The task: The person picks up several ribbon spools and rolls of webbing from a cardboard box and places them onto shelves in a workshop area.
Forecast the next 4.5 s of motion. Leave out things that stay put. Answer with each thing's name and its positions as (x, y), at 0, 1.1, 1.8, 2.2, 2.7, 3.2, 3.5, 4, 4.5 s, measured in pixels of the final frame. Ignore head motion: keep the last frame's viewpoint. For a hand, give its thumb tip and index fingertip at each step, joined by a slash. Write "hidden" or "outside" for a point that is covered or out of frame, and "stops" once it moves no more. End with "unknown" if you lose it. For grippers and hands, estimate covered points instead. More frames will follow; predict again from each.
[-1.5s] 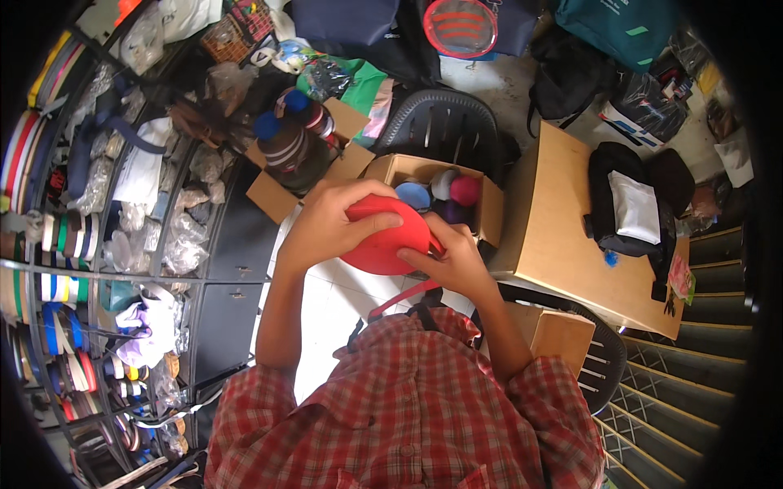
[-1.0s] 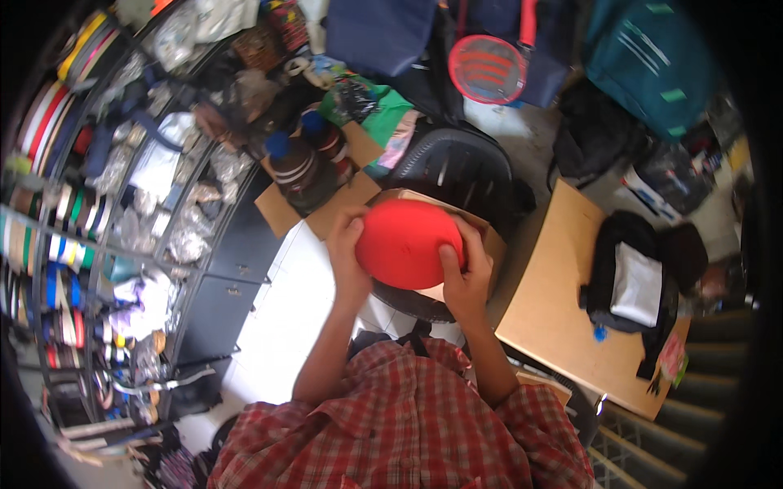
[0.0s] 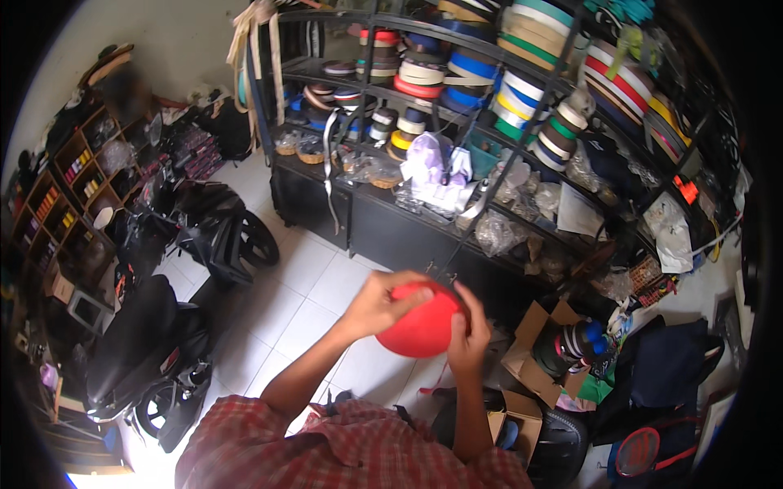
red webbing roll: (422, 319) (337, 137) (309, 86) (314, 67) (338, 56) stops
left hand: (428, 290)/(431, 284) (320, 126)/(329, 131) (294, 90)/(299, 88) (304, 68)/(309, 68) (329, 51)/(336, 59) (334, 53)/(340, 63) (326, 55)/(338, 60) (319, 85)/(324, 82) (393, 216)/(399, 219)
right hand: (458, 310)/(460, 285) (356, 141)/(358, 128) (325, 97)/(338, 91) (317, 89)/(341, 77) (340, 74)/(355, 67) (339, 80)/(353, 71) (339, 83)/(352, 72) (350, 108)/(355, 101) (339, 101)/(343, 88)

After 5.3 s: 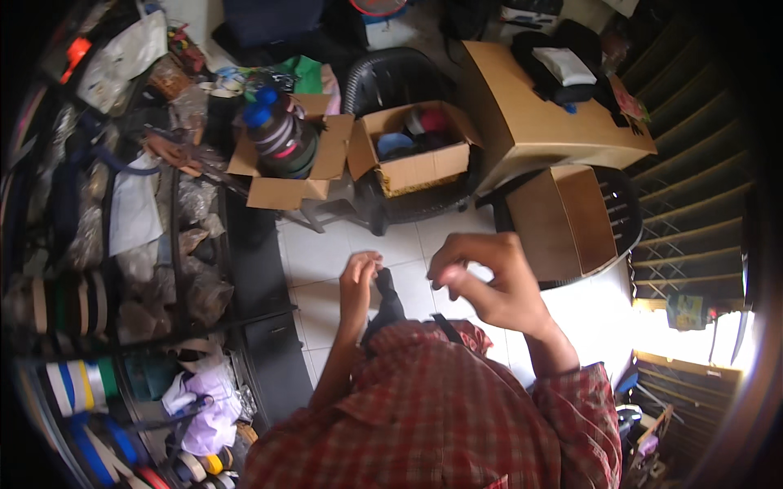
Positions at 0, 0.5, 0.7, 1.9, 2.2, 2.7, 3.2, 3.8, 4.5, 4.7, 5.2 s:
grey webbing roll: (415, 122) (415, 122) (415, 122) (406, 124) (392, 102) (376, 108) (366, 272) (375, 456) outside outside outside
left hand: (370, 261)/(376, 256) (375, 169)/(382, 170) (388, 157)/(394, 159) (403, 119)/(390, 119) (389, 100)/(373, 96) (356, 114)/(340, 114) (343, 304)/(335, 299) outside/(367, 477) outside outside outside
right hand: (441, 276)/(442, 279) (371, 136)/(406, 138) (400, 92)/(427, 95) (472, 114)/(470, 119) (431, 94)/(427, 84) (385, 93)/(369, 88) (347, 253)/(333, 250) (374, 473)/(349, 466) outside outside outside

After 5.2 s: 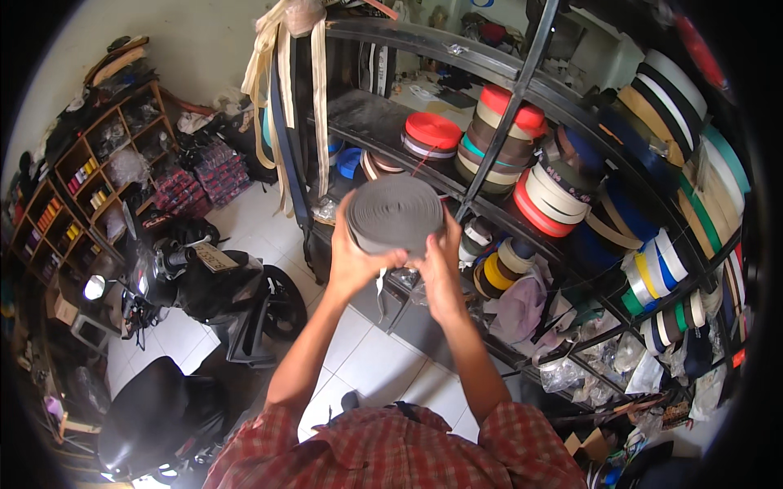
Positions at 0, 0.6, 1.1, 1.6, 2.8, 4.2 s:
red webbing roll: (433, 131) (433, 131) (427, 131) (439, 104) (436, 116) (436, 116)
grey webbing roll: (395, 216) (389, 114) (366, 87) (374, 95) hidden hidden
left hand: (408, 257)/(358, 192) (382, 151)/(357, 120) (352, 119)/(347, 105) (371, 118)/(369, 100) (420, 154)/(416, 108) outside
right hand: (435, 233)/(440, 205) (411, 166)/(426, 138) (412, 145)/(435, 108) (418, 109)/(454, 83) (390, 120)/(399, 105) unknown

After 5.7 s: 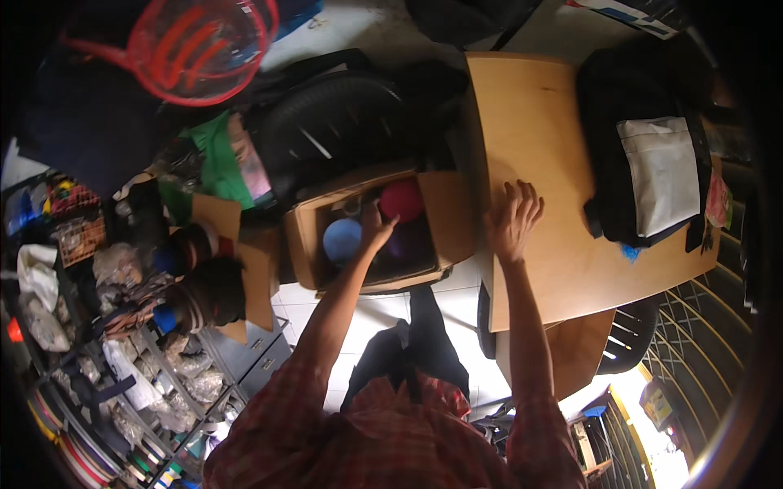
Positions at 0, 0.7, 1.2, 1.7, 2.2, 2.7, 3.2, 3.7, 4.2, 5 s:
pink ribbon roll: (401, 200) (339, 266) outside outside outside outside outside outside outside outside
left hand: (398, 215)/(379, 197) (367, 242)/(347, 231) (269, 418)/(243, 397) outside outside outside outside outside outside outside
right hand: (491, 205)/(508, 184) (489, 201)/(511, 176) (287, 403)/(257, 381) outside outside outside outside outside outside outside

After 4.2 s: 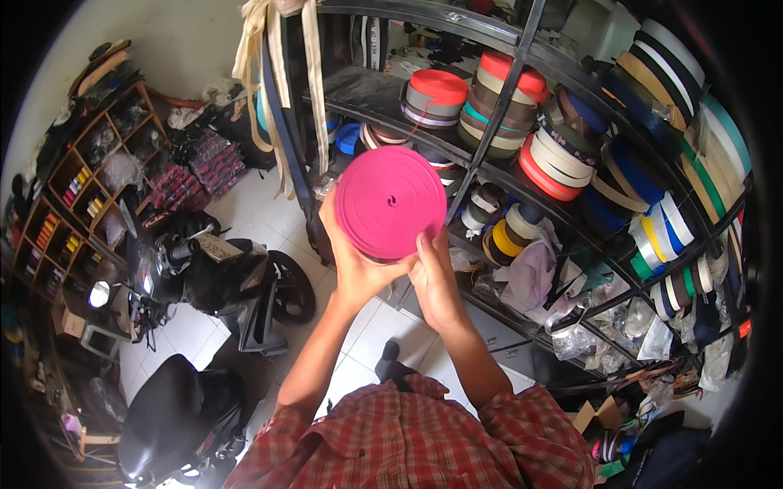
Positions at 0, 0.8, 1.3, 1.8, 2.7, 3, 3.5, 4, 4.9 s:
pink ribbon roll: (390, 203) (456, 52) (445, 48) (439, 64) (439, 70) (440, 77) stops
left hand: (423, 257)/(341, 187) (445, 59)/(436, 45) (426, 46)/(430, 42) (440, 84)/(421, 53) (423, 85)/(410, 63) (394, 80)/(394, 66) (512, 321)/(501, 332) (538, 479)/(521, 487) outside
right hand: (420, 232)/(415, 218) (531, 107)/(541, 91) (528, 94)/(548, 87) (528, 95)/(546, 92) (526, 116)/(551, 104) (525, 174)/(549, 167) (517, 405)/(522, 399) outside outside

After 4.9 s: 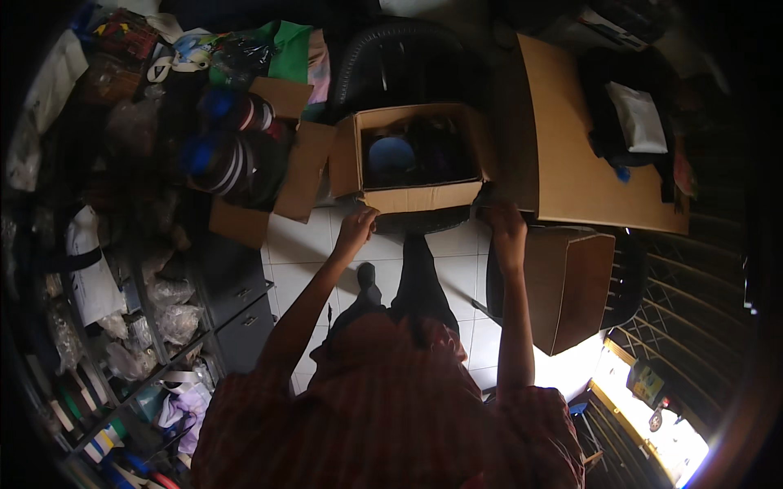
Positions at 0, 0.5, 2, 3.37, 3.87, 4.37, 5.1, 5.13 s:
small light blue ribbon roll: (391, 156) (390, 162) (448, 148) (448, 148) hidden hidden hidden hidden
large blue webbing roll: hidden hidden (389, 166) (295, 294) (259, 458) (254, 467) outside outside
left hand: (376, 209)/(380, 216) (381, 168)/(369, 160) (383, 161)/(362, 163) (277, 323)/(270, 313) (273, 462)/(254, 447) (262, 470)/(248, 463) outside outside
right hand: (496, 210)/(491, 206) (528, 147)/(525, 135) (532, 149)/(529, 144) (306, 226)/(295, 264) (285, 469)/(261, 467) (276, 478)/(252, 483) outside outside

